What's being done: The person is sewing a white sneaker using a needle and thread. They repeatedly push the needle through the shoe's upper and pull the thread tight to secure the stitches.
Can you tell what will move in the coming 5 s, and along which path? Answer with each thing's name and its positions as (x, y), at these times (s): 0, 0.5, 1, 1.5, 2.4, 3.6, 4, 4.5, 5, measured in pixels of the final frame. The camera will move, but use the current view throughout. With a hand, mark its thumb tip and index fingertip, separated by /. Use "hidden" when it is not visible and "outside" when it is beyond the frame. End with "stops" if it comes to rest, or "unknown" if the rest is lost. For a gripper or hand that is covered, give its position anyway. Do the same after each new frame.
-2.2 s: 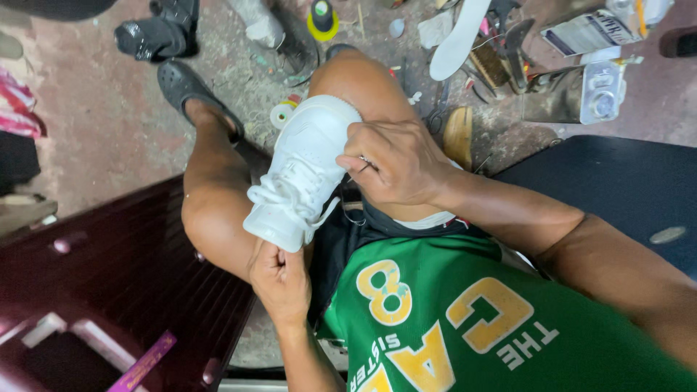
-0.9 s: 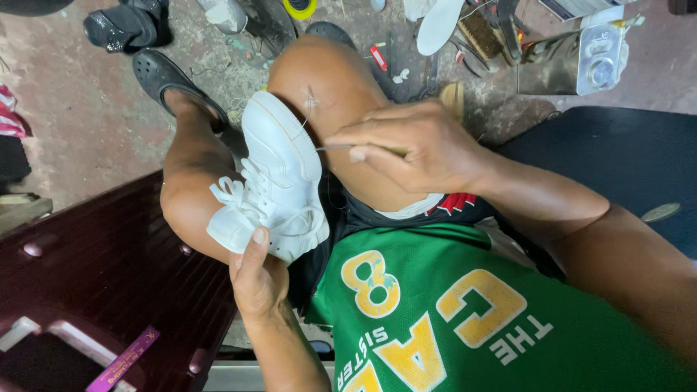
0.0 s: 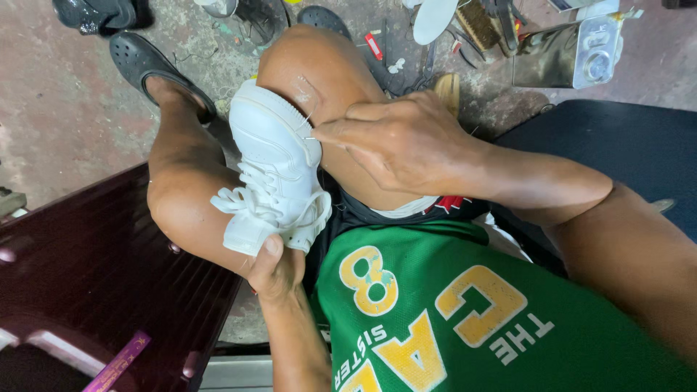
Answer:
white sneaker: (276, 170) (279, 169) (279, 176) (269, 178) (275, 156) (280, 140) (290, 156) (282, 159) (288, 166)
wooden-handled sewing awl: (359, 135) (364, 140) (369, 145) (375, 150) (375, 150) (375, 150) (388, 136) (405, 120) (396, 117)
white sewing thread: (304, 123) (294, 193) (287, 246) (281, 288) hidden (246, 272) (291, 199) (337, 124) (340, 125)
left hand: (273, 243)/(253, 186) (314, 241)/(292, 188) (313, 237)/(294, 190) (259, 310)/(267, 316) (217, 280)/(207, 270) (291, 203)/(297, 191) (302, 190)/(303, 193) (284, 198)/(278, 181) (288, 198)/(282, 179)
right hand: (350, 150)/(317, 132) (355, 139)/(338, 131) (331, 150)/(339, 132) (274, 271)/(226, 237) (256, 164)/(251, 163) (271, 189)/(260, 177) (307, 232)/(286, 183) (373, 136)/(361, 120) (371, 134)/(366, 125)

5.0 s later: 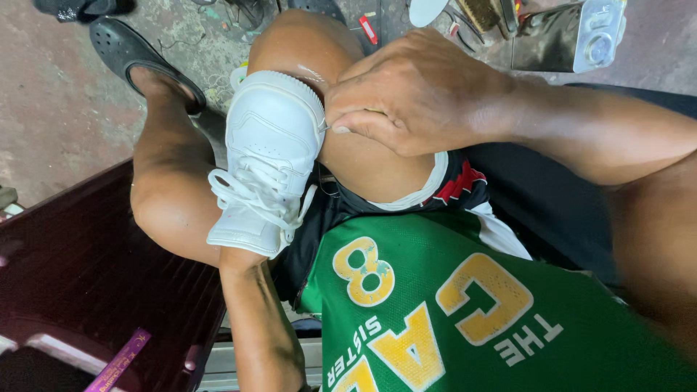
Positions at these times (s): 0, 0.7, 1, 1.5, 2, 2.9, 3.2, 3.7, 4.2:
white sneaker: (268, 163) (264, 159) (262, 163) (266, 166) (255, 154) stops
wooden-handled sewing awl: (368, 112) (342, 130) (370, 93) (353, 119) (405, 96) (361, 99) (373, 118) (358, 122) (370, 92)
white sewing thread: (318, 119) (317, 124) (322, 124) (330, 124) (338, 124) (302, 159) (317, 142) (313, 156) (317, 130)
left hand: (271, 196)/(265, 177) (266, 194)/(259, 175) (275, 203)/(268, 185) (277, 203)/(268, 184) (246, 267)/(228, 254) (302, 171)/(274, 150) (294, 153)/(265, 111) (338, 156)/(266, 118) (322, 163)/(251, 130)
right hand: (344, 130)/(339, 121) (332, 147)/(333, 130) (335, 151)/(334, 131) (329, 147)/(376, 109) (372, 125)/(415, 92) (328, 130)/(326, 107) (345, 142)/(342, 135) (332, 142)/(306, 132) (329, 118)/(333, 113)

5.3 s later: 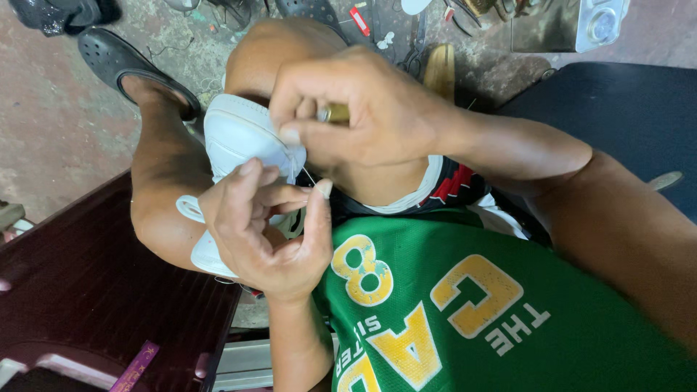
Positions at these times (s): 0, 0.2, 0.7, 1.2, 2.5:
wooden-handled sewing awl: (332, 113) (328, 100) (330, 130) (332, 157) (339, 117)
white sewing thread: (306, 174) (312, 167) (314, 164) (306, 165) (322, 128)
left hand: (325, 181)/(258, 160) (325, 168)/(274, 144) (321, 159)/(266, 135) (313, 159)/(258, 130) (235, 284)/(214, 279)
right hand: (296, 139)/(298, 129) (289, 114)/(296, 105) (346, 110)/(342, 105) (337, 189)/(291, 123) (297, 158)/(298, 92)

